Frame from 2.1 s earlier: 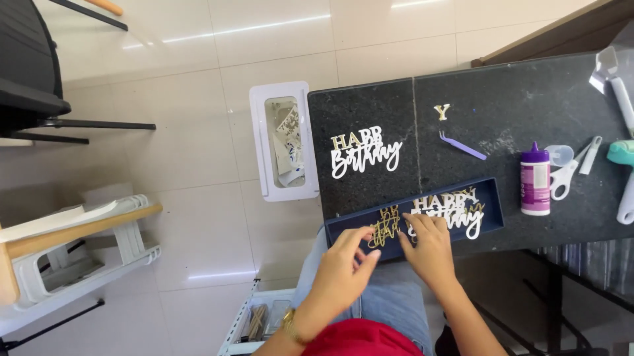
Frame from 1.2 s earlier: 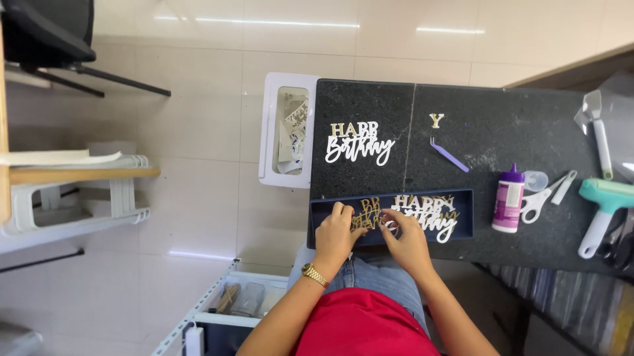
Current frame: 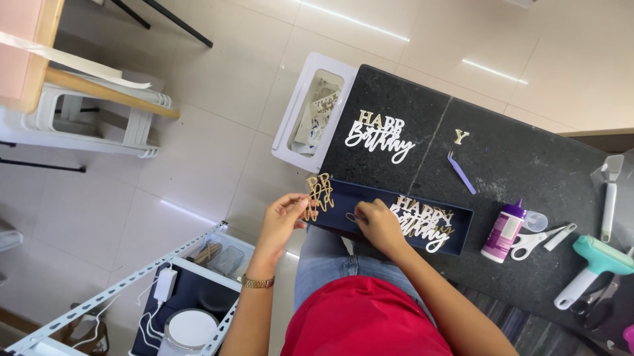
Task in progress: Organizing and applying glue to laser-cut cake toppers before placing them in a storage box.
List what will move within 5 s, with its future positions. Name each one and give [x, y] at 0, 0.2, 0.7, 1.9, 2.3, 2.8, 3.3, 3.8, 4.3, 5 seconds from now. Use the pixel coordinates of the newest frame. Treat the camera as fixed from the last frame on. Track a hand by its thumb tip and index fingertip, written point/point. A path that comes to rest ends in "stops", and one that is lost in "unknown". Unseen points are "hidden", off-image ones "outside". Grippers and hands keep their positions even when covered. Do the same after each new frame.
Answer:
gold lettering cutout cluster: [319, 195] [321, 192] [352, 190] [404, 237] [362, 217] [372, 219] stops
small gold script cutout with white back: [354, 218] [360, 222] [382, 228] outside outside outside outside outside outside outside
left hand: [307, 201]/[309, 196] [309, 197]/[311, 190] [341, 193]/[348, 182] [419, 256]/[409, 202] [356, 222]/[363, 199] [430, 255]/[432, 236] outside outside outside [516, 331]/[509, 325]
right hand: [359, 223]/[359, 217] [363, 224]/[364, 218] [382, 228]/[384, 209] outside/[510, 351] outside outside outside outside outside outside

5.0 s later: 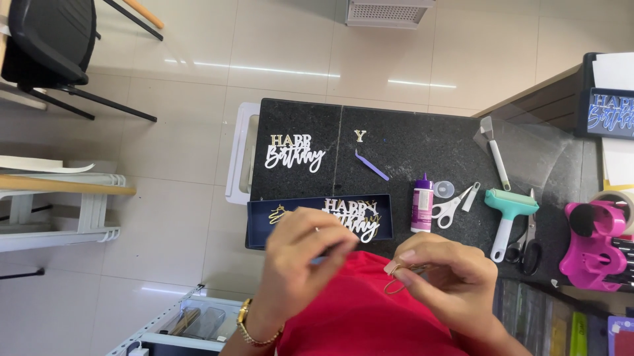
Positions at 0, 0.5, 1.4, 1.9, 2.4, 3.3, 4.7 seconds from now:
small gold script cutout with white back: [403, 276] [395, 267] [371, 263] [347, 229] [350, 223] [337, 221] [338, 197]
purple glue bottle: [422, 206] [422, 206] [422, 206] [422, 206] [422, 206] [422, 206] [465, 183]
left hand: [344, 240]/[345, 240] [255, 225]/[239, 198] [359, 254]/[363, 263] [331, 222]/[334, 227] [349, 232]/[346, 228] [309, 201]/[350, 184] [351, 202]/[351, 182]
right hand: [396, 275]/[403, 262] [389, 260]/[393, 252] [371, 262]/[374, 260] [351, 233]/[353, 232] [356, 221]/[356, 225] [337, 240]/[343, 231] [465, 190]/[458, 165]

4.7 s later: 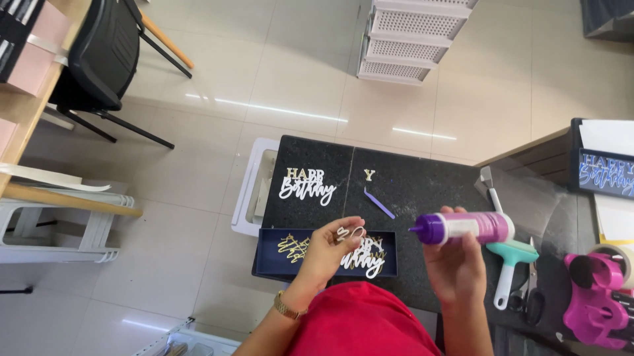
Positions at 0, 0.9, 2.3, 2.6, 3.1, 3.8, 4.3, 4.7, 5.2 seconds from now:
small gold script cutout with white back: [349, 233] [410, 255] [420, 254] [417, 251] [419, 253] [419, 256] [418, 257] [419, 256] [414, 250]
purple glue bottle: [466, 228] [481, 318] [482, 321] [480, 320] [469, 313] [477, 308] [481, 309] [481, 307] [473, 308]
left hand: [361, 239]/[362, 221] [412, 261]/[429, 233] [409, 264]/[429, 240] [409, 262]/[427, 235] [408, 265]/[427, 236] [410, 266]/[430, 239] [410, 267]/[430, 240] [409, 267]/[429, 240] [406, 265]/[422, 226]
right hand: [466, 234]/[460, 212] [537, 349]/outside [544, 350]/outside outside/[548, 355] [474, 350]/[523, 329] [488, 333]/[506, 305] [489, 332]/[503, 298] [500, 343]/[500, 304] [486, 336]/[513, 302]

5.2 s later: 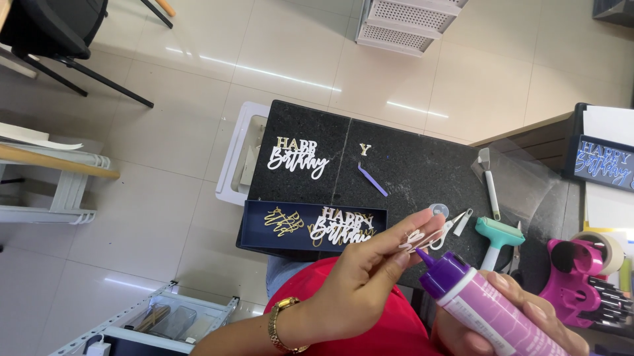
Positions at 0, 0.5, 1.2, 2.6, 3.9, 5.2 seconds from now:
small gold script cutout with white back: [420, 240] [419, 236] [416, 241] [415, 248] [411, 258] [405, 248]
purple glue bottle: [479, 307] [469, 303] [484, 305] [477, 309] [485, 318] [513, 314]
left hand: [409, 256]/[431, 213] [407, 254]/[429, 210] [408, 256]/[431, 214] [401, 264]/[421, 205] [404, 274]/[414, 211] [394, 264]/[388, 196]
right hand: [493, 338]/[522, 300] [466, 302]/[481, 297] [492, 332]/[508, 300] [470, 327]/[554, 332] [484, 347]/[566, 340] outside/[590, 333]

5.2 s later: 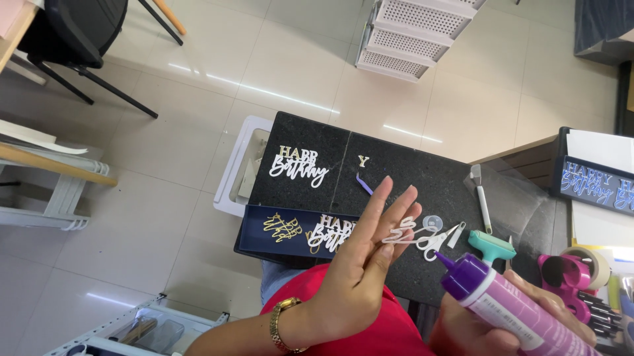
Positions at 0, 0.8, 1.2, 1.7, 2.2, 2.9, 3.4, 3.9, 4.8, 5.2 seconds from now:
small gold script cutout with white back: [405, 231] [385, 171] [402, 146] [397, 153] [393, 155] [389, 149] stops
purple glue bottle: [505, 307] [497, 277] [462, 221] [445, 146] [423, 145] [417, 153] [417, 153] [419, 155] [425, 164] [426, 167]
left hand: [395, 246]/[390, 183] [374, 174]/[398, 142] [392, 145]/[415, 126] [389, 175]/[395, 155] [388, 178]/[392, 153] [380, 162]/[387, 150] [379, 162]/[387, 153] stops
right hand: outside/[576, 323] [529, 253]/[526, 258] [460, 214]/[476, 223] [436, 148]/[444, 142] [416, 150]/[426, 139] [420, 157]/[425, 143] [419, 153]/[422, 148] [424, 158]/[426, 148] [428, 167]/[433, 155] [429, 171]/[433, 159]

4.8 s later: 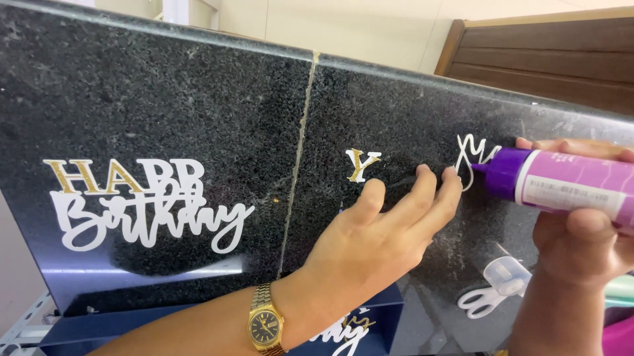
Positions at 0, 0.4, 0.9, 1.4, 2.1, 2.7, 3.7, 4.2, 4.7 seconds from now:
purple glue bottle: [567, 184] [562, 190] [558, 195] [555, 210] [547, 213] [545, 187] [551, 176] [564, 199] [558, 194]
left hand: [426, 211]/[445, 180] [413, 207]/[451, 177] [407, 206]/[452, 175] [408, 203]/[445, 173] [414, 200]/[439, 175] [411, 202]/[437, 175] [410, 203]/[438, 173] [404, 205]/[434, 183] [412, 208]/[441, 183]
right hand: [582, 216]/[605, 153] [582, 225]/[597, 162] [586, 235]/[574, 170] [587, 249]/[567, 182] [574, 258]/[564, 190] [579, 221]/[562, 156] [585, 209]/[575, 151] [577, 228]/[615, 175] [567, 215]/[608, 169]

